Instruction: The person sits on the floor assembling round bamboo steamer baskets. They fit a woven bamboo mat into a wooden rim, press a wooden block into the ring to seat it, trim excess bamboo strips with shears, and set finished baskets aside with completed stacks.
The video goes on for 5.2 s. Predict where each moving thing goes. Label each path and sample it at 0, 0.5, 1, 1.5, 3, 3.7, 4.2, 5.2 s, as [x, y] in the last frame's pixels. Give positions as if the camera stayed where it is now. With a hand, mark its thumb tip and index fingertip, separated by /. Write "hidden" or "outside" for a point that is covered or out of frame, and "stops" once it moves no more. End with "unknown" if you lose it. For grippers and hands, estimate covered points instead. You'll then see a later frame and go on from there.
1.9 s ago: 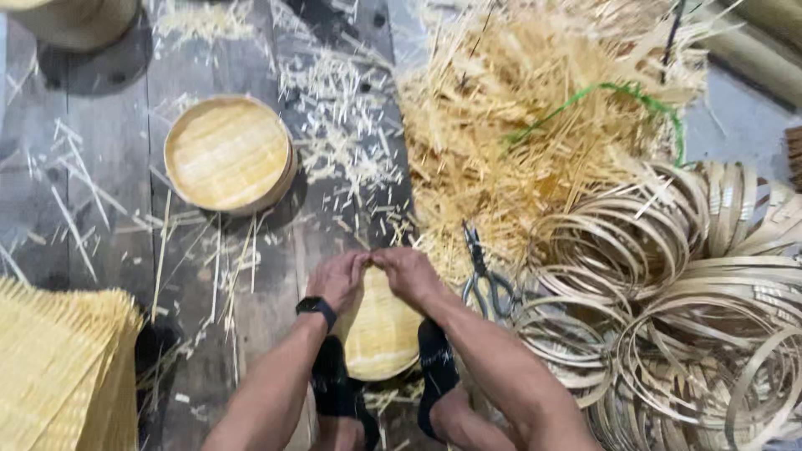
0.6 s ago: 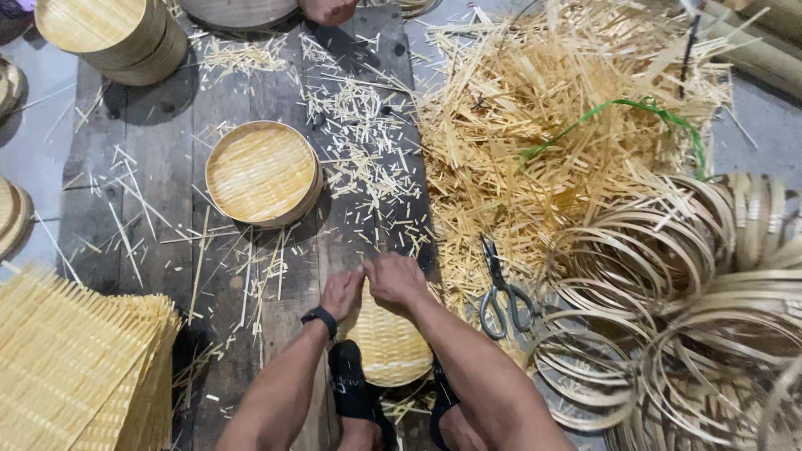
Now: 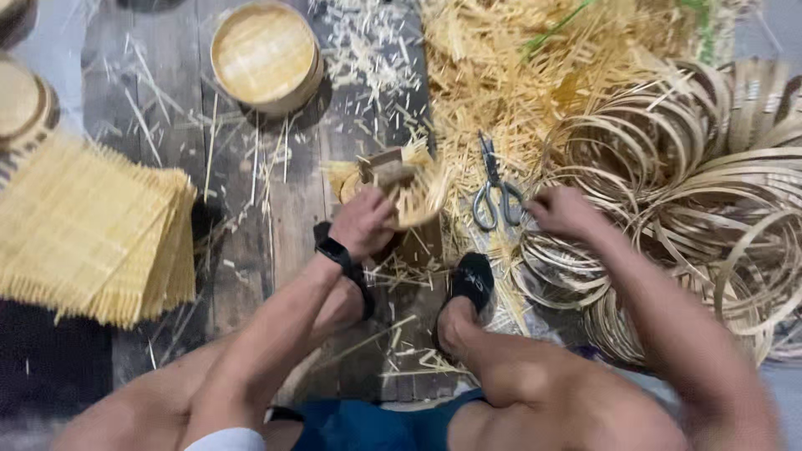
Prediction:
round woven bamboo basket: [399, 190] [394, 210] [391, 211] [388, 218] [403, 216] [409, 221] stops
round wooden block with handle: [386, 178] [398, 208] [393, 211] [390, 217] [405, 215] [412, 221] stops
metal shears: [494, 185] [492, 185] [494, 186] [484, 183] [459, 204] [457, 194] stops
left hand: [388, 228]/[388, 209] [420, 234]/[387, 172] [409, 235]/[391, 177] [405, 254]/[391, 188] [434, 227]/[404, 195] [428, 252]/[424, 202] [418, 260]/[435, 211] [423, 250]/[428, 199]
right hand: [520, 208]/[531, 213] [485, 210]/[510, 189] [472, 219]/[476, 224] [460, 214]/[464, 220] [474, 219]/[491, 210] [476, 212]/[492, 190] [481, 195]/[490, 190] [484, 190]/[491, 181]

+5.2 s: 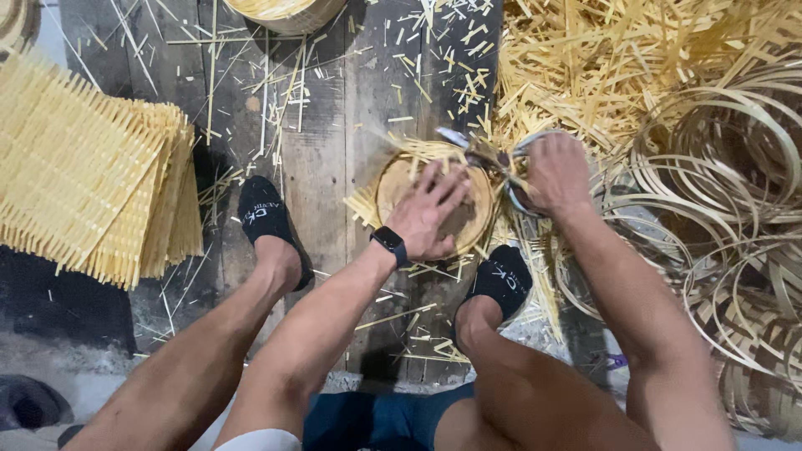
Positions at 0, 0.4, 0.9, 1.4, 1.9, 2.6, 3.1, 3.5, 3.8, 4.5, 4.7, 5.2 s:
round woven bamboo basket: [434, 203] [424, 195] [426, 196] [428, 197] [434, 197] [434, 202] [434, 203] [434, 206] [438, 212] [443, 213] [447, 215] [453, 220]
round wooden block with handle: [434, 203] [427, 196] [429, 195] [430, 198] [436, 198] [436, 204] [436, 203] [434, 207] [438, 212] [445, 215] [445, 215] [453, 224]
metal shears: [504, 163] [514, 182] [501, 168] [525, 190] [515, 172] [524, 172] [502, 173] [501, 170] [495, 171] [576, 140] [525, 162] [536, 160]
left hand: [447, 236]/[463, 177] [467, 215]/[421, 164] [467, 213]/[434, 159] [452, 243]/[460, 184] [479, 220]/[448, 180] [474, 238]/[459, 224] [481, 225]/[463, 192] [458, 226]/[470, 203] [459, 237]/[479, 225] [423, 151]/[421, 150] [442, 137]/[433, 152] [462, 164]/[451, 158]
right hand: [536, 163]/[547, 153] [521, 210]/[533, 202] [508, 193]/[530, 170] [513, 184]/[545, 159] [519, 188]/[545, 163] [539, 183]/[556, 171] [530, 209]/[544, 149] [527, 171]/[540, 175] [526, 174]/[540, 156] [538, 177]/[592, 155] [528, 196]/[558, 167] [492, 184]/[499, 188]

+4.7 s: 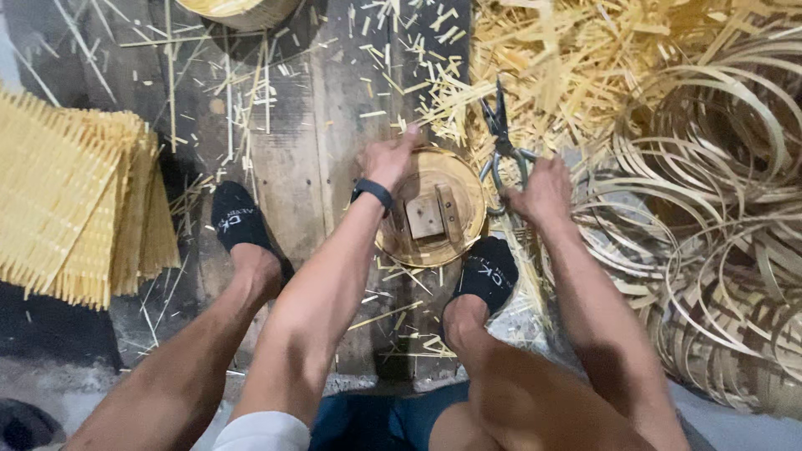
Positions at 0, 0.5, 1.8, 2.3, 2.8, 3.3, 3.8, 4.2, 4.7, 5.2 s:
round woven bamboo basket: [427, 207] [434, 212] [417, 193] [434, 188] [381, 171] [367, 155] outside outside outside outside
round wooden block with handle: [427, 209] [434, 216] [416, 189] [449, 197] [489, 213] [470, 234] [487, 236] [487, 243] [460, 224] [396, 183]
left hand: [417, 126]/[410, 142] [440, 153]/[429, 148] [393, 226]/[395, 223] [401, 220]/[396, 186] [322, 119]/[332, 151] [421, 198]/[419, 170] outside [264, 6]/outside [365, 101]/[344, 51] [221, 140]/[207, 125]
right hand: [508, 183]/[537, 151] [471, 173]/[478, 176] [462, 218]/[460, 218] [450, 216]/[485, 182] [534, 221]/[506, 191] [513, 245]/[487, 217] [532, 243]/[509, 220] [534, 247]/[507, 225] [506, 224]/[481, 211] [450, 210]/[446, 217]

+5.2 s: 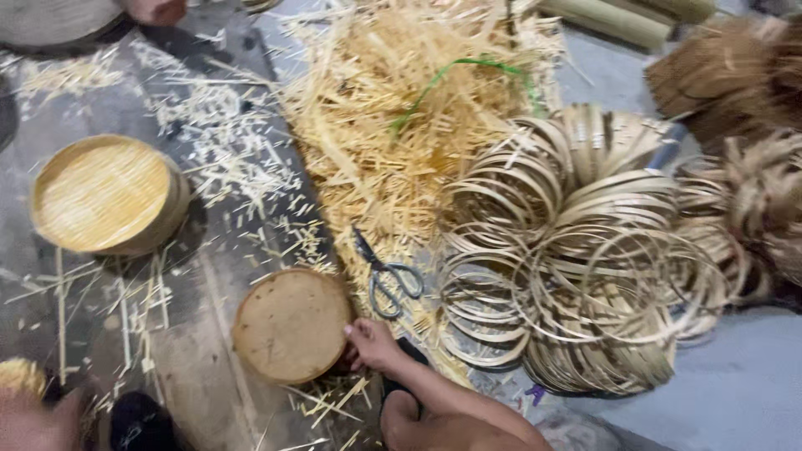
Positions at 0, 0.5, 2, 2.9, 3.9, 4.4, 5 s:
thin bamboo rim ring: hidden hidden hidden [642, 286] [389, 377] [388, 397] [316, 274]
left hand: [110, 346]/[93, 338] [143, 421]/[136, 414] [293, 341]/[288, 328] [191, 347]/[153, 345] [314, 334]/[336, 331] [263, 299]/[293, 354] [199, 268]/[210, 303]
right hand: [345, 327]/[346, 336] [358, 336]/[355, 346] [348, 290]/[349, 278] [586, 305]/[613, 295] [345, 353]/[349, 335] [304, 354]/[298, 336] [386, 220]/[372, 247]

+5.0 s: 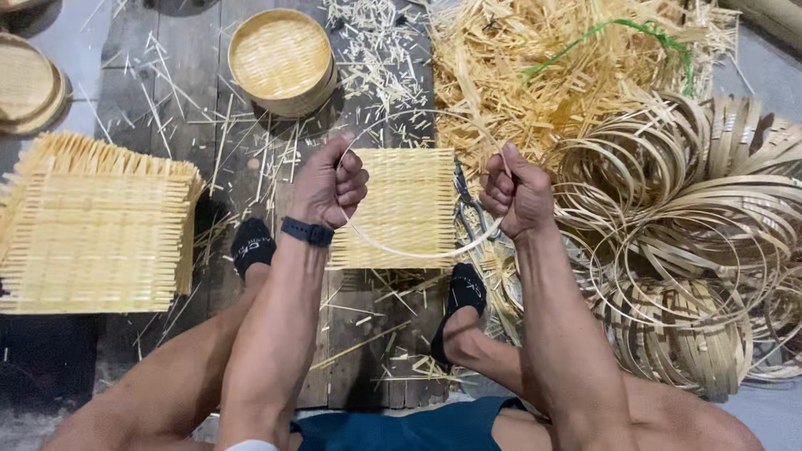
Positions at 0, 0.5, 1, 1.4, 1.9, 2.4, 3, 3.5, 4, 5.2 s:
square woven bamboo mat: [393, 208] [393, 208] [393, 208] [393, 208] [393, 208] [393, 208] [393, 208] [401, 207] [399, 208] [390, 231]
thin bamboo rim ring: [422, 183] [418, 199] [396, 215] [394, 213] [398, 216] [388, 227] [395, 234] [396, 231] [392, 228] [386, 236]
left hand: [346, 135]/[345, 165] [347, 153]/[355, 171] [345, 204]/[341, 201] [344, 210]/[340, 203] [350, 210]/[342, 205] [346, 215]/[340, 211] [392, 176]/[392, 170] [395, 172]/[396, 171] [397, 170]/[395, 170] [386, 174]/[383, 169]
right hand: [514, 142]/[491, 164] [495, 160]/[471, 174] [443, 205]/[446, 200] [440, 199]/[444, 196] [441, 196]/[445, 196] [433, 203]/[437, 204] [438, 217]/[441, 210] [378, 274]/[375, 231] [377, 276]/[375, 233] [393, 167]/[392, 179]

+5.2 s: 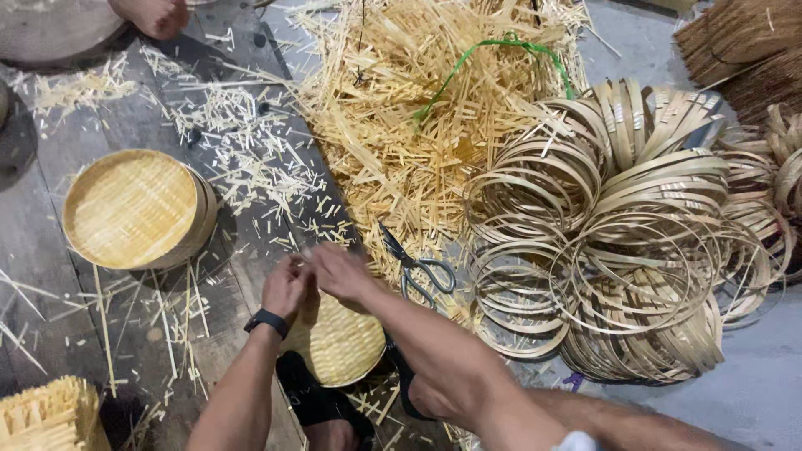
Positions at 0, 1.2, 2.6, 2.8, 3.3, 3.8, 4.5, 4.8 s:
round wooden block with handle: hidden [330, 309] [345, 311] [345, 312] [338, 312] [348, 317] stops
metal shears: [411, 264] [411, 264] [397, 270] [392, 270] [394, 267] [384, 267] stops
square woven bamboo mat: [336, 331] [331, 311] [344, 313] stops
thin bamboo rim ring: [335, 330] [332, 311] [345, 313] [344, 314] [336, 315] [346, 319] stops
left hand: [309, 266]/[304, 258] [339, 369]/[338, 341] [370, 333]/[330, 285] [372, 335]/[335, 285] [372, 328]/[315, 287] [360, 346]/[339, 285] [378, 323]/[337, 285] [378, 326]/[342, 285]
right hand: [312, 260]/[317, 268] [431, 275]/[437, 265] [418, 278]/[427, 258] [414, 270]/[420, 255] [409, 270]/[417, 256] [408, 269]/[419, 250] [407, 267]/[415, 251] [409, 277]/[415, 259]

